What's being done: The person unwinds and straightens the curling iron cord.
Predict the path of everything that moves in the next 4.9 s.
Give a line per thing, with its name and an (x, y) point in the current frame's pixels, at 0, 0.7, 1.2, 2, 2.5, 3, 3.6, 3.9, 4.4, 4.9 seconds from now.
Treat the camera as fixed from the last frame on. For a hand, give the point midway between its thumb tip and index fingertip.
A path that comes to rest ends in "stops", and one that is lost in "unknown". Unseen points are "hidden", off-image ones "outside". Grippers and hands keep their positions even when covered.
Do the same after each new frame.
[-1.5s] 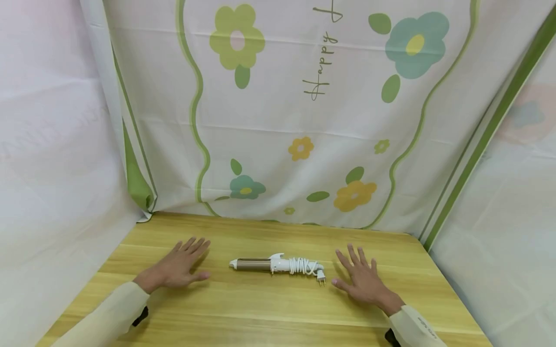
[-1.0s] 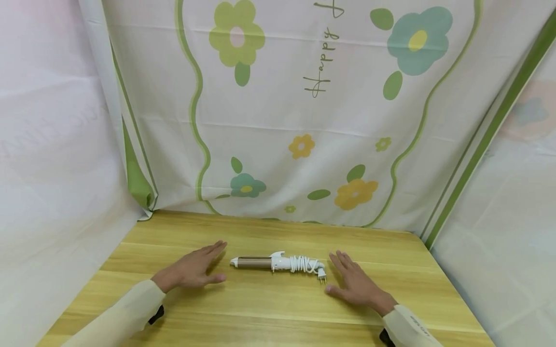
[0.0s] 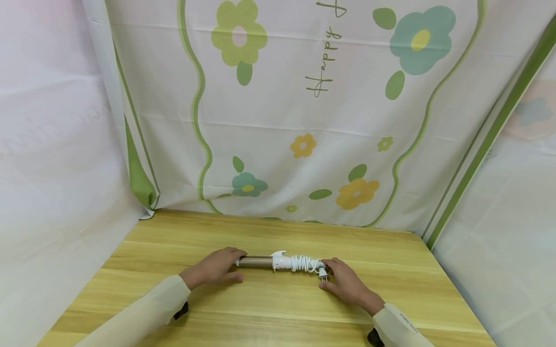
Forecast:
white and rose-gold curling iron with cord: (280, 262) (280, 262) (280, 263) (276, 256) (274, 261) (274, 260) (274, 258) (274, 255) stops
left hand: (243, 268) (249, 268) (249, 267) (243, 256) (240, 264) (240, 261) (242, 259) stops

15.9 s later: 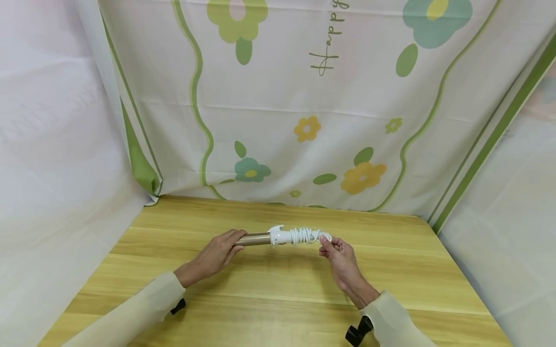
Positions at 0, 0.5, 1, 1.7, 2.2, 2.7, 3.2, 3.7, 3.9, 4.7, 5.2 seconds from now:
right hand: (324, 240) (325, 242) (324, 247) (328, 253) (325, 252) (327, 245) (326, 239) (329, 239) (329, 240) (330, 243) (324, 240)

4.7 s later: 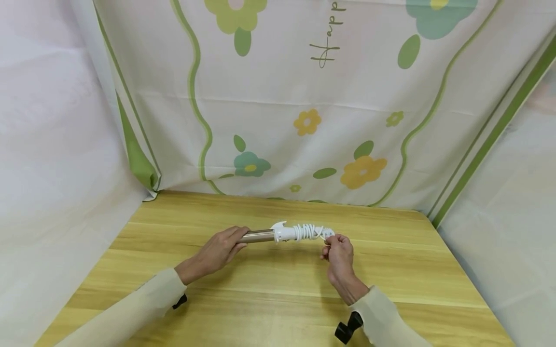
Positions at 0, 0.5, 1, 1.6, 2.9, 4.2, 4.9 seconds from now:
right hand: (331, 238) (324, 235) (323, 240) (324, 247) (321, 246) (325, 239) (326, 239)

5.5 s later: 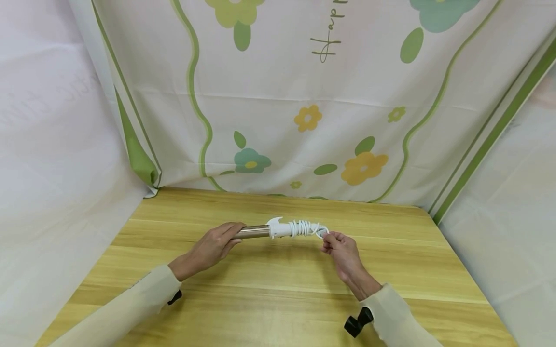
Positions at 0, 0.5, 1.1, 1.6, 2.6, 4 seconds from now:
left hand: (243, 236) (242, 234) (239, 233) (240, 233) (240, 232) (232, 230)
right hand: (326, 238) (325, 239) (321, 234) (322, 234) (324, 231) (324, 226)

